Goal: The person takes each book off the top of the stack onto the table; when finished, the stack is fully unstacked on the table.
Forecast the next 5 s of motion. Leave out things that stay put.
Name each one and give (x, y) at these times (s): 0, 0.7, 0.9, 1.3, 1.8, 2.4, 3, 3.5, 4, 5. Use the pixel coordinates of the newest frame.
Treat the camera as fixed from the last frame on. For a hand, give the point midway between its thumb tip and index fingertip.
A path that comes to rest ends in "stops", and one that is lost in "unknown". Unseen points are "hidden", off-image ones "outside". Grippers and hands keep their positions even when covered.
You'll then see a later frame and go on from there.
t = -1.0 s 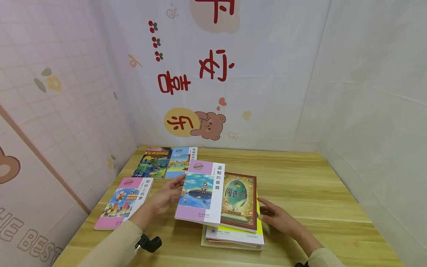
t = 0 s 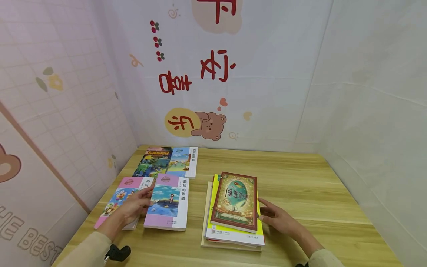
left hand: (152, 195) (148, 198) (148, 197) (150, 193) (155, 188) (173, 183) (199, 185) (212, 191) (217, 195) (215, 196)

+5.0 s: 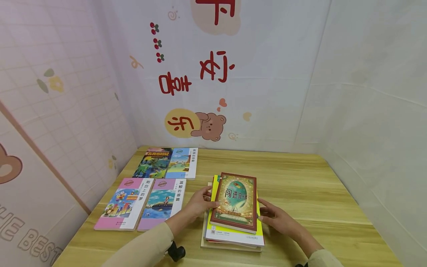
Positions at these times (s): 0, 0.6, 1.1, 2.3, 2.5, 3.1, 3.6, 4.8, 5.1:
brown book with green oval: (235, 202) (234, 202) (227, 202) (224, 203) (224, 202) (220, 194) (216, 164) (217, 158) (216, 158)
left hand: (215, 196) (215, 197) (209, 197) (208, 201) (208, 200) (203, 192) (198, 166) (204, 157) (202, 157)

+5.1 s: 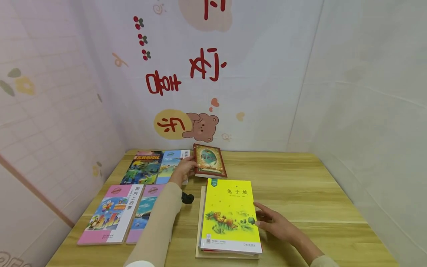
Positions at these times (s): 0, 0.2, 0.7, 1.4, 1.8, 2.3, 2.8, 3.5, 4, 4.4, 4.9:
left hand: (195, 160) (194, 160) (194, 155) (196, 172) (197, 188) (201, 208) (203, 211) (206, 213) stops
right hand: (255, 214) (255, 213) (255, 212) (256, 214) (257, 212) (256, 208) (252, 209) (255, 212) (258, 210) (258, 207) (260, 206)

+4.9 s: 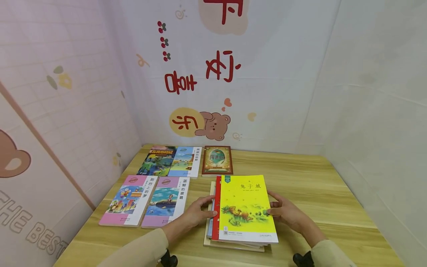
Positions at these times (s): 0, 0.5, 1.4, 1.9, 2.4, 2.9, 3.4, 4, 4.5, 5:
yellow book: (246, 208) (248, 207) (251, 208) (257, 199) (277, 177) (290, 170) (279, 172) (272, 170) stops
right hand: (267, 202) (269, 202) (272, 203) (280, 195) (302, 174) (314, 168) (298, 167) (298, 169) (301, 169) (276, 182)

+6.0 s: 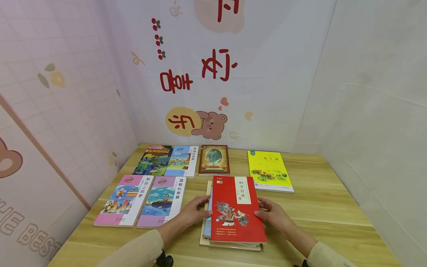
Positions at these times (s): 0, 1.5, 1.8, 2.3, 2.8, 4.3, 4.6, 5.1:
red book with white title strip: (237, 208) (240, 209) (240, 209) (241, 209) (240, 209) (244, 207) (249, 199) (267, 187)
right hand: (256, 208) (261, 204) (262, 204) (262, 204) (262, 204) (265, 203) (271, 195) (290, 185)

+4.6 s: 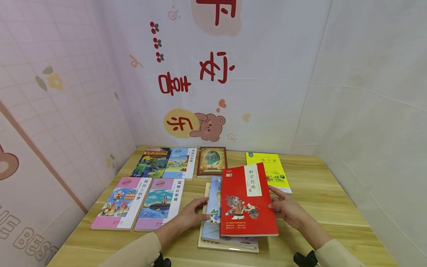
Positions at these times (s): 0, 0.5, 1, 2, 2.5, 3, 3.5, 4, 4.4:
red book with white title strip: (247, 200) (265, 188) (281, 182) (303, 178) (316, 175) (313, 175) (307, 179) stops
right hand: (270, 196) (288, 186) (305, 181) (327, 177) (341, 175) (337, 172) (334, 169) (311, 168) (279, 179)

